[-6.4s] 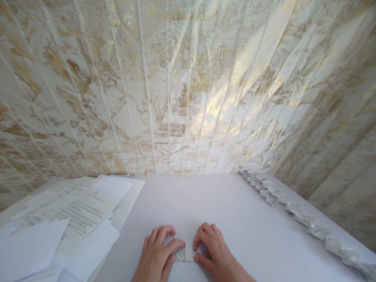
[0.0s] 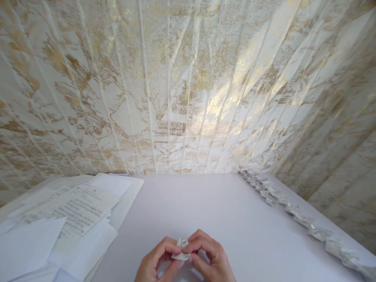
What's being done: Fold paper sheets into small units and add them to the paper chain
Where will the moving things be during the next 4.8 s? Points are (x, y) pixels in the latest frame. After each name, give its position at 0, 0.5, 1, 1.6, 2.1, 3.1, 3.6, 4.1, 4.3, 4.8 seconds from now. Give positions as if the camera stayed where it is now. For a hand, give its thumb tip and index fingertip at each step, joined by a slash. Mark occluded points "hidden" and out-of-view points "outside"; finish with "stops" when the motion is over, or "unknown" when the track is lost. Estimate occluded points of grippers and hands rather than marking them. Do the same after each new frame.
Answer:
small folded paper unit: (182, 250) (182, 250) (182, 253) (184, 255) (179, 251) (180, 260) (183, 266) (183, 257) (182, 266) (179, 254)
right hand: (186, 257)/(182, 256) (187, 256)/(195, 258) (185, 254)/(192, 251) (180, 256)/(185, 266) (185, 249)/(186, 250) (184, 254)/(185, 260) (186, 255)/(189, 265) (196, 242)/(194, 253) (184, 256)/(185, 257) (190, 247)/(194, 257)

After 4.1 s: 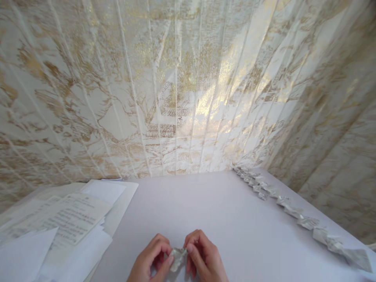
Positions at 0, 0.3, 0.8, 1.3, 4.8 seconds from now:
small folded paper unit: (177, 258) (177, 266) (173, 255) (178, 262) (199, 279)
right hand: (189, 242)/(189, 252) (178, 256)/(180, 257) (184, 247)/(189, 256) (187, 242)/(191, 249) (206, 267)/(198, 274)

